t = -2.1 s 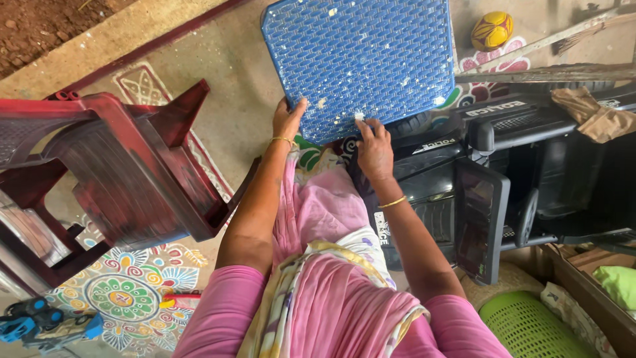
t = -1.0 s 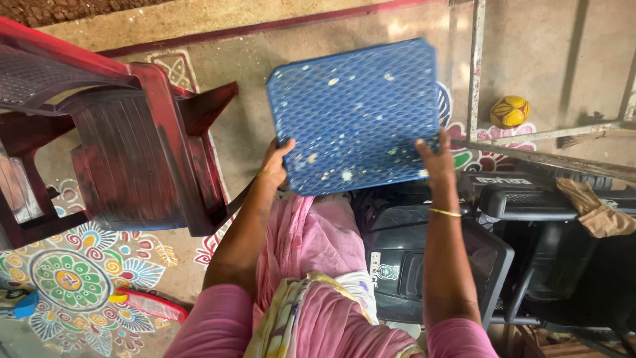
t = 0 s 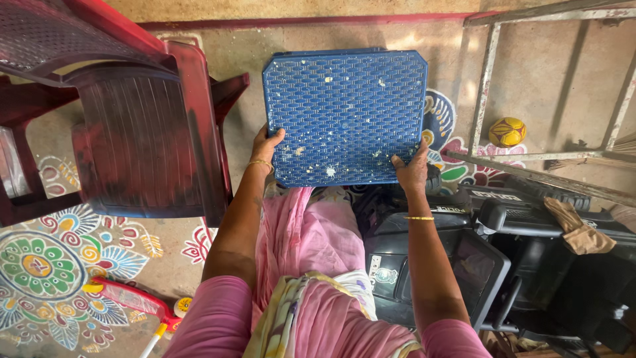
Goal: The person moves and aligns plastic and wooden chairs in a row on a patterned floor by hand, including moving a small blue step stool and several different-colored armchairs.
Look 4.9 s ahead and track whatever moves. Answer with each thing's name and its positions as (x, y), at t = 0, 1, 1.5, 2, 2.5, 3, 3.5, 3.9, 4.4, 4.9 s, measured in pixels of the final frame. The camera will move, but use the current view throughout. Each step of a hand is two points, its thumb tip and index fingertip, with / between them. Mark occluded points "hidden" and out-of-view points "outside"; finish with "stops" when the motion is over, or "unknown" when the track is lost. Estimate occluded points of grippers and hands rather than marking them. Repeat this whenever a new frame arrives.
blue plastic step stool: (344, 118) (340, 137) stops
left hand: (283, 130)/(282, 121) (265, 205)/(260, 190) (219, 244)/(212, 237) (184, 284)/(179, 279) (119, 304)/(115, 298) (124, 292)/(122, 289) (135, 295)/(133, 288) (148, 295)/(146, 287) (176, 301)/(174, 292) (225, 225)/(226, 210)
right hand: (393, 157)/(422, 136) (346, 255)/(361, 232) (370, 285)/(366, 270) (337, 302)/(343, 283) (268, 286)/(273, 266) (264, 277)/(266, 258) (281, 279)/(286, 260) (308, 285)/(313, 268) (331, 279)/(335, 261) (341, 261)/(346, 244)

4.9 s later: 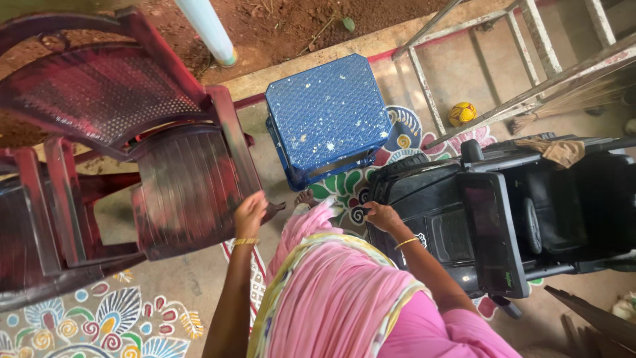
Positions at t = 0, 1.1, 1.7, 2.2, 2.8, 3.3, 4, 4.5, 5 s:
blue plastic step stool: (328, 112) (328, 107) (355, 89) (390, 76) (385, 79) (377, 81) stops
left hand: (263, 199)/(262, 192) (264, 130)/(283, 136) (295, 111)/(313, 120) (330, 92)/(341, 102) (329, 97)/(337, 108) (321, 146)/(310, 143) (212, 231)/(221, 232) (182, 259)/(197, 260) (109, 237)/(100, 243)
right hand: (365, 214)/(364, 202) (379, 96)/(380, 96) (401, 82)/(411, 84) (436, 71)/(440, 77) (423, 80)/(440, 71) (348, 175)/(355, 155) (309, 194)/(305, 170) (322, 211)/(324, 191) (261, 186)/(270, 164)

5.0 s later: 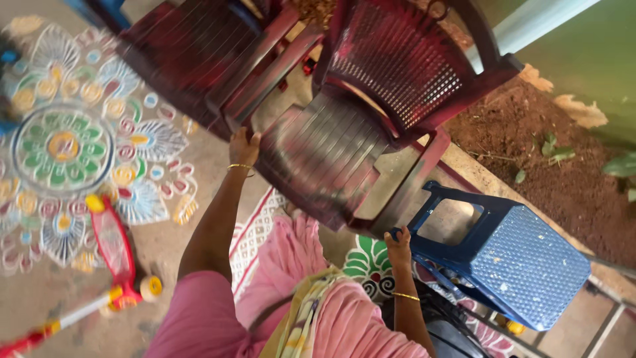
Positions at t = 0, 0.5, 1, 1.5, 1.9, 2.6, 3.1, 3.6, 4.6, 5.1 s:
maroon plastic armchair: (323, 157) (324, 154) (348, 169) (390, 191) (394, 194) (389, 185) stops
left hand: (260, 131)/(247, 125) (256, 100)/(240, 97) (261, 93)/(268, 109) (319, 117)/(312, 131) (338, 138)/(324, 134) (232, 206)/(209, 205) (211, 180)/(196, 172) (105, 186)/(99, 189) (65, 74)/(62, 77) outside
right hand: (385, 228)/(404, 220) (403, 216)/(394, 219) (435, 240)/(423, 236) (476, 260)/(465, 258) (470, 258)/(462, 262) (386, 269)/(410, 250) (361, 237)/(383, 218) (279, 191)/(296, 174) (220, 84)/(239, 88) (230, 84)/(249, 98)

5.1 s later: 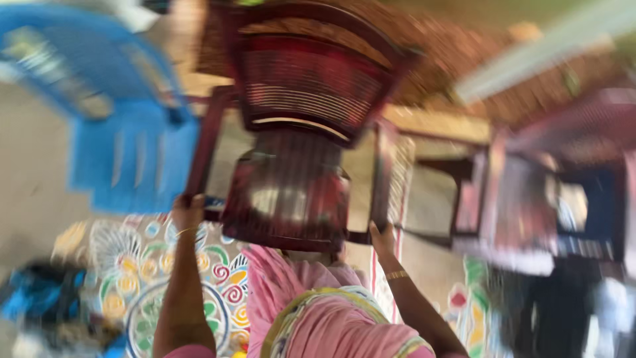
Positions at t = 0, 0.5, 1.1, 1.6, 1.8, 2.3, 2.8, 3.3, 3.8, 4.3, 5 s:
maroon plastic armchair: (290, 191) (294, 191) (338, 185) (363, 191) (363, 191) (367, 186) stops
left hand: (202, 189)/(195, 189) (169, 171)/(180, 184) (224, 160)/(214, 162) (259, 167)/(266, 182) (266, 165)/(268, 181) (269, 160)/(253, 168) (280, 198)/(261, 197) (250, 245)/(232, 241) (138, 336)/(137, 338) (104, 329)/(122, 324) (25, 250)/(49, 254)
right hand: (370, 219)/(383, 217) (388, 220)/(385, 219) (434, 216)/(430, 216) (456, 218)/(455, 218) (455, 221)/(454, 221) (457, 215)/(457, 215) (425, 271)/(437, 269) (401, 271)/(404, 262) (353, 266)/(355, 262) (217, 286)/(214, 274) (148, 213)/(155, 201)

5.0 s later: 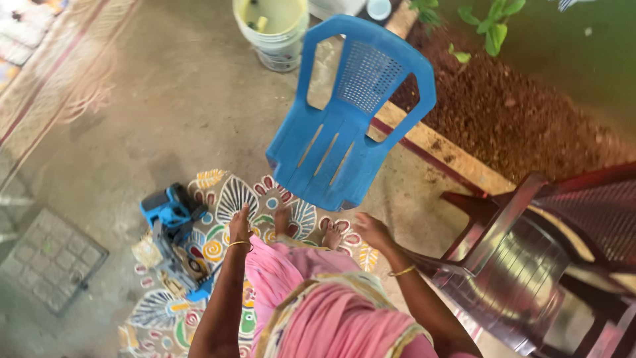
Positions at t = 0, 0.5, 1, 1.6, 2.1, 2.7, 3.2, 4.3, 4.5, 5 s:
small light blue plastic chair: (326, 156) (327, 153) (329, 158) (384, 186) (390, 191) stops
left hand: (244, 201)/(248, 209) (283, 139)/(266, 135) (276, 124)/(283, 136) (333, 149)/(340, 161) (354, 173)/(342, 162) (376, 203)/(373, 200) outside outside (367, 276)/(372, 276) (336, 252)/(325, 250)
right hand: (350, 221)/(351, 210) (365, 183)/(379, 182) (374, 179)/(370, 183) (429, 212)/(421, 218) (407, 220)/(430, 225) (369, 310)/(376, 313) (339, 307)/(348, 308) (367, 357)/outside outside (357, 334)/(367, 323)

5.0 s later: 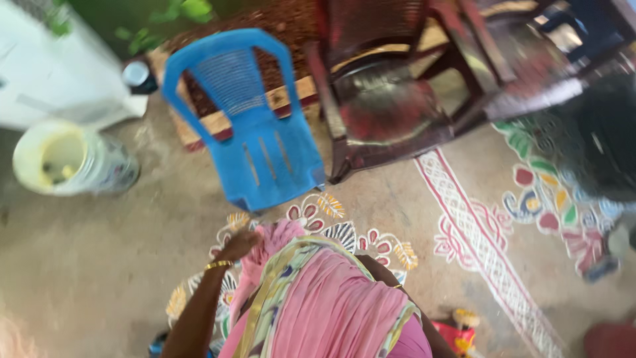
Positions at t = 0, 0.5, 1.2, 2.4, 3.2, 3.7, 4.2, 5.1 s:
small light blue plastic chair: (268, 161) (268, 161) (268, 161) (269, 166) (214, 191) (204, 183) stops
left hand: (265, 234)/(261, 242) (236, 224)/(235, 233) (210, 209)/(212, 213) (222, 186)/(230, 188) (163, 222)/(177, 220) (206, 210)/(187, 213) (267, 188)/(260, 191) (324, 116)/(324, 122)
right hand: (346, 261)/(347, 248) (351, 232)/(351, 219) (319, 215)/(322, 203) (311, 167)/(315, 156) (265, 188)/(271, 177) (270, 190)/(271, 164) (343, 192)/(359, 166) (468, 87)/(490, 69)

